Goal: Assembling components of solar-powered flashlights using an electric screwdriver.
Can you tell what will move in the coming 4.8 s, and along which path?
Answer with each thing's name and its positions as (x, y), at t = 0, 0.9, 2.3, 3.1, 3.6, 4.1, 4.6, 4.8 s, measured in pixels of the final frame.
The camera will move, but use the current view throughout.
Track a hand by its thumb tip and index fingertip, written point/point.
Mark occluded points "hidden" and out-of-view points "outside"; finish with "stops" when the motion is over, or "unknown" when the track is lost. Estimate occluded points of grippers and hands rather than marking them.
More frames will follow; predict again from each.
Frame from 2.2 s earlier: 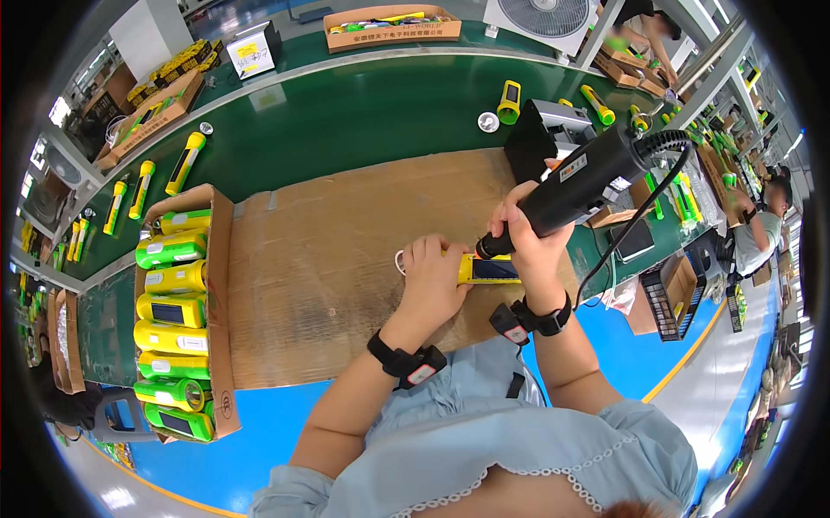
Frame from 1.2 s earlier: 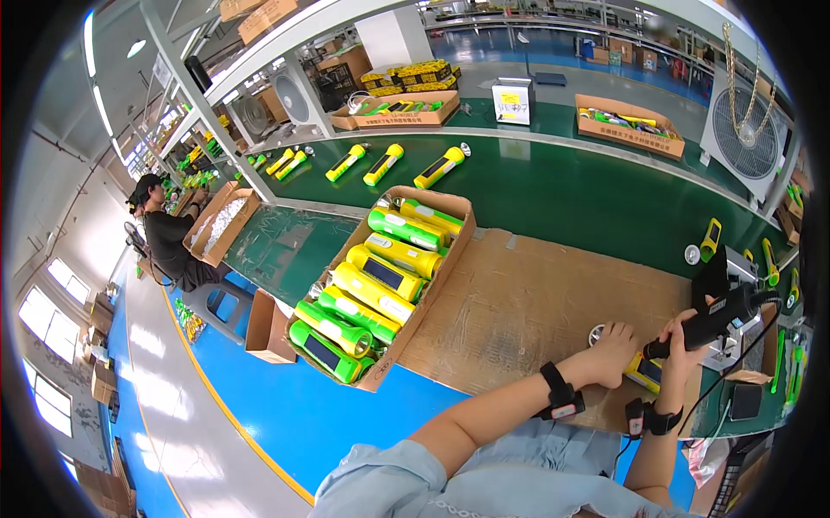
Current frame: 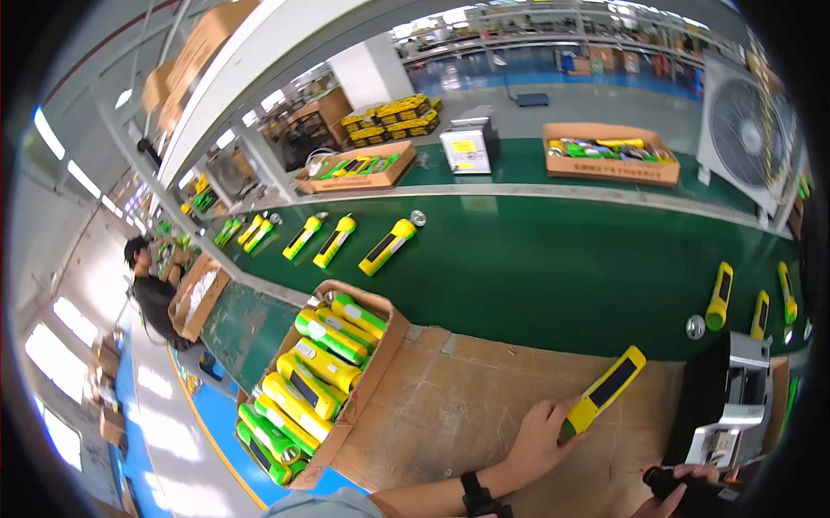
black electric screwdriver: (700, 496) outside (678, 445) (720, 475) (699, 483) (704, 469) hidden hidden
yellow solar flashlight: (603, 391) (662, 299) (676, 310) stops
yellow solar flashlight: (386, 246) (386, 246) (386, 246) (386, 246) (386, 246) (390, 206) (509, 401) (510, 419)
yellow solar flashlight: (333, 242) (333, 242) (333, 242) (333, 242) (333, 242) (381, 195) (490, 398) (485, 421)
left hand: (581, 438)/(578, 402) (630, 316)/(624, 313) (626, 300)/(622, 302) (517, 256)/(503, 249) (351, 267)/(342, 253) (396, 219)/(384, 215) (496, 443)/(472, 423) (499, 465)/(500, 435)
right hand: (673, 485)/(713, 455) (655, 493)/(718, 482) (646, 443)/(704, 427) (689, 452)/(719, 439) (670, 459)/(681, 453) (669, 452)/(710, 447) unknown

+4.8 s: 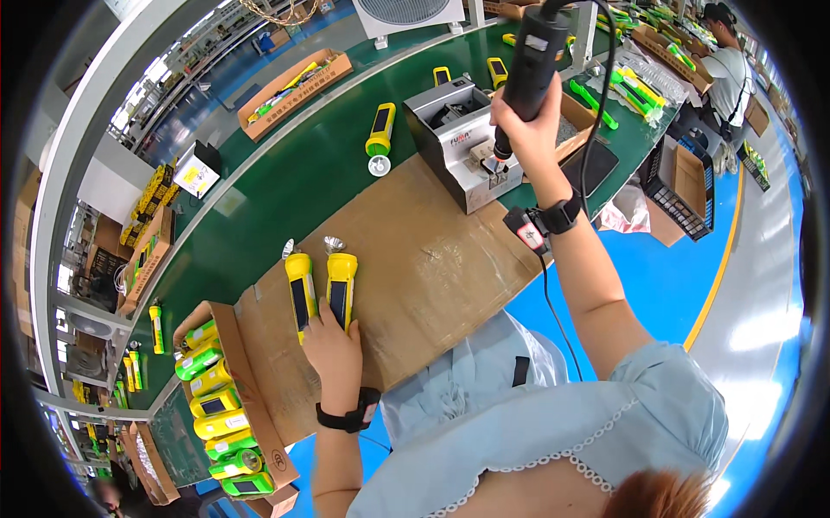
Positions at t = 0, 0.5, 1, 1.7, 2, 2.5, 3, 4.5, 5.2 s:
black electric screwdriver: (529, 75) (535, 112) (520, 77) (526, 183) (501, 177) (560, 110) (522, 101) (548, 128) (519, 136)
yellow solar flashlight: (340, 291) (404, 304) (404, 282) (412, 272) (412, 272) (412, 275) (416, 277) (415, 275) (433, 266)
left hand: (355, 322)/(327, 300) (421, 321)/(414, 289) (408, 301)/(394, 273) (414, 294)/(399, 268) (415, 293)/(400, 268) (415, 297)/(399, 274) (417, 298)/(401, 272) (417, 298)/(400, 273) (428, 290)/(413, 265)
right hand: (493, 103)/(527, 62) (492, 138)/(516, 99) (486, 102)/(511, 77) (470, 211)/(507, 149) (453, 219)/(470, 165) (511, 116)/(550, 92) (491, 128)/(506, 94) (492, 144)/(526, 105) (475, 159)/(500, 100)

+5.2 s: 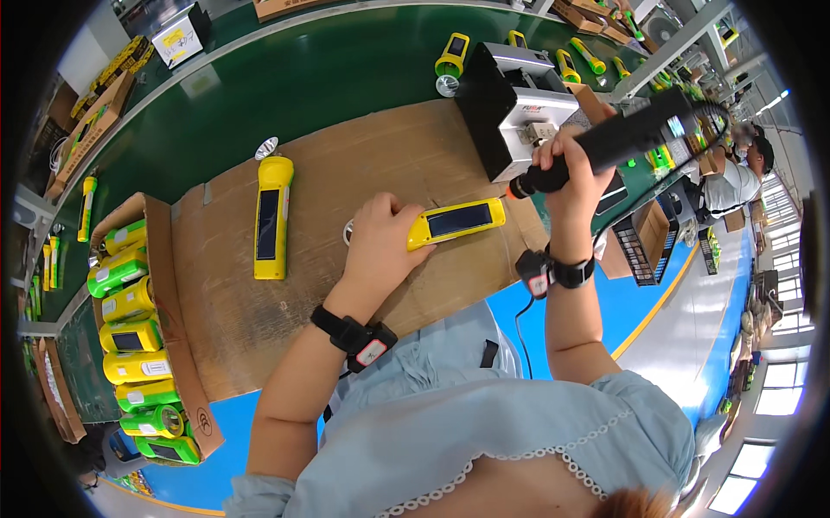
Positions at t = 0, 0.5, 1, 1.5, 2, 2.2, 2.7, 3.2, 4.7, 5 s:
black electric screwdriver: (610, 142) (563, 184) (524, 165) (652, 133) (621, 93) (625, 163) (541, 138) (496, 111) (657, 124) (653, 131)
yellow solar flashlight: (444, 224) (432, 227) (422, 230) (443, 223) (446, 221) (444, 223) (431, 227) (435, 221) (405, 59) (405, 59)
yellow solar flashlight: (272, 219) (272, 219) (272, 219) (272, 219) (272, 219) (272, 219) (272, 219) (272, 219) (305, 238) (395, 253)
right hand: (563, 139)/(600, 100) (482, 196)/(532, 138) (432, 209)/(469, 167) (605, 119)/(641, 115) (585, 93)/(620, 86) (575, 146)/(624, 126) (458, 153)/(484, 132) (423, 156)/(468, 108) (609, 104)/(649, 95) (616, 115)/(648, 106)

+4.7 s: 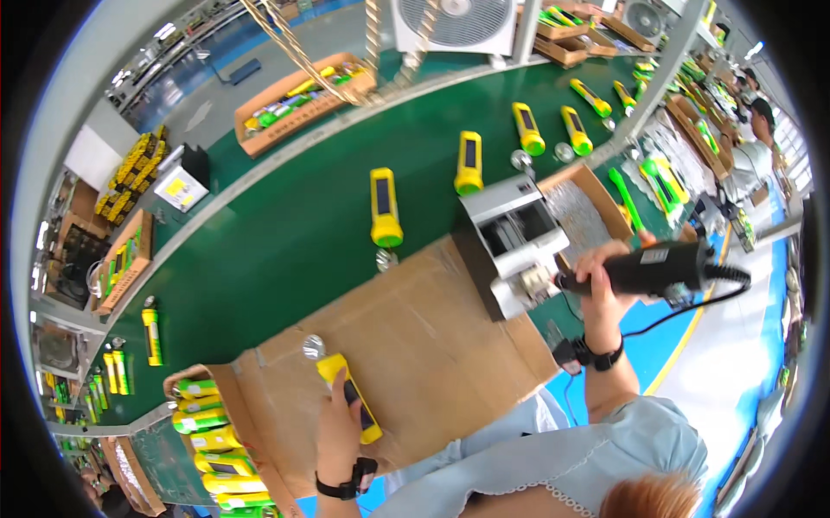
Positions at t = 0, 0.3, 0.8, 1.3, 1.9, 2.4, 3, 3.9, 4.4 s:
black electric screwdriver: (642, 268) (642, 260) (582, 240) (579, 358) (569, 358) (558, 366) (528, 328) (586, 304) (554, 326)
yellow solar flashlight: (349, 396) (417, 398) (428, 369) (427, 378) (427, 379) (426, 380) (429, 379) (433, 377) (433, 384)
left hand: (352, 399)/(336, 373) (413, 407)/(404, 380) (425, 377)/(411, 352) (418, 384)/(414, 364) (420, 384)/(416, 364) (419, 386)/(413, 364) (421, 384)/(415, 365) (420, 386)/(406, 368) (422, 388)/(410, 373)
right hand: (590, 264)/(640, 221) (600, 260)/(639, 229) (548, 261)/(572, 223) (529, 369)/(568, 319) (515, 366)/(551, 320) (509, 372)/(511, 367) (481, 352)/(505, 322) (540, 319)/(565, 263) (499, 342)/(532, 294)

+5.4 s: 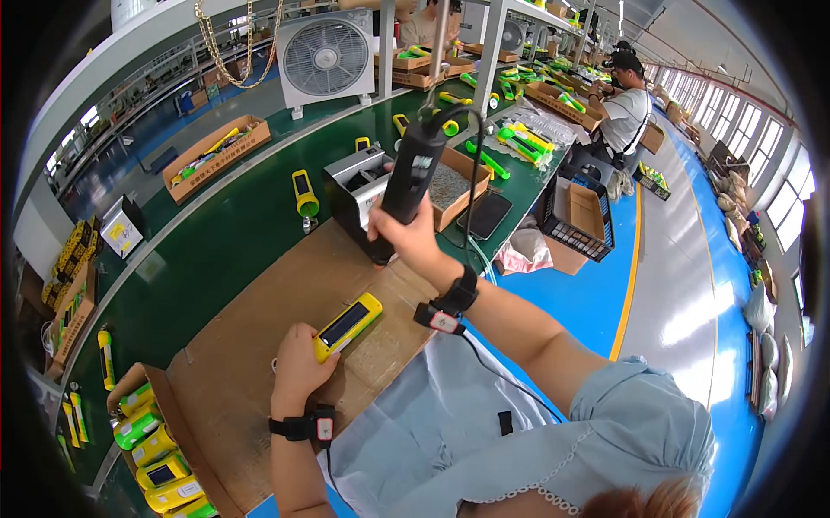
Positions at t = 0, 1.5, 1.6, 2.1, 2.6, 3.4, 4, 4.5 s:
black electric screwdriver: (409, 181) (376, 235) (365, 247) (356, 256) (344, 271) (458, 134) (414, 159) (346, 232)
yellow solar flashlight: (340, 329) (328, 327) (328, 327) (327, 331) (319, 341) (341, 320) (339, 321) (334, 328)
left hand: (334, 353)/(315, 335) (339, 340)/(322, 322) (339, 340)/(321, 322) (343, 340)/(324, 324) (338, 344)/(322, 328) (336, 355)/(323, 329) (334, 350)/(320, 323) (340, 347)/(324, 319)
right hand: (370, 214)/(390, 172) (336, 274)/(341, 244) (326, 285)/(332, 286) (320, 294)/(325, 289) (304, 326)/(314, 272) (414, 148)/(443, 123) (389, 182)/(399, 158) (311, 269)/(317, 266)

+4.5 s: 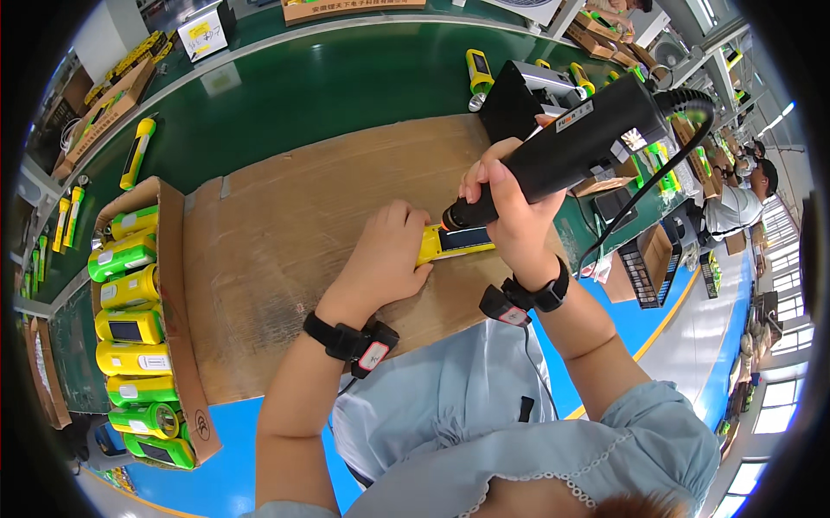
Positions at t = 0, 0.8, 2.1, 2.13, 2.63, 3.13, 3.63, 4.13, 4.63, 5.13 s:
black electric screwdriver: (565, 152) (516, 140) (530, 126) (530, 129) (551, 160) (583, 151) (664, 142) (639, 115) (669, 170) (630, 146)
yellow solar flashlight: (444, 242) (460, 234) (405, 96) (408, 93) (424, 87) stops
yellow solar flashlight: (137, 152) (137, 152) (137, 152) (137, 152) (148, 139) (247, 77) (397, 244) (437, 241) (445, 239) (448, 240)
left hand: (426, 263)/(427, 222) (426, 255)/(432, 220) (403, 126)/(373, 106) (404, 121)/(374, 101) (151, 154)/(131, 162) (279, 118)/(269, 98) (410, 288)/(401, 237) (437, 269)/(431, 227) (437, 265)/(434, 230) (428, 264)/(427, 230)
right hand: (489, 164)/(500, 165) (462, 165)/(486, 118) (458, 135)/(477, 123) (460, 135)/(478, 124) (473, 162)/(512, 126) (572, 176)/(543, 125) (637, 132)/(653, 105) (607, 106)/(624, 103) (636, 143)/(666, 134) (603, 140)/(617, 129)

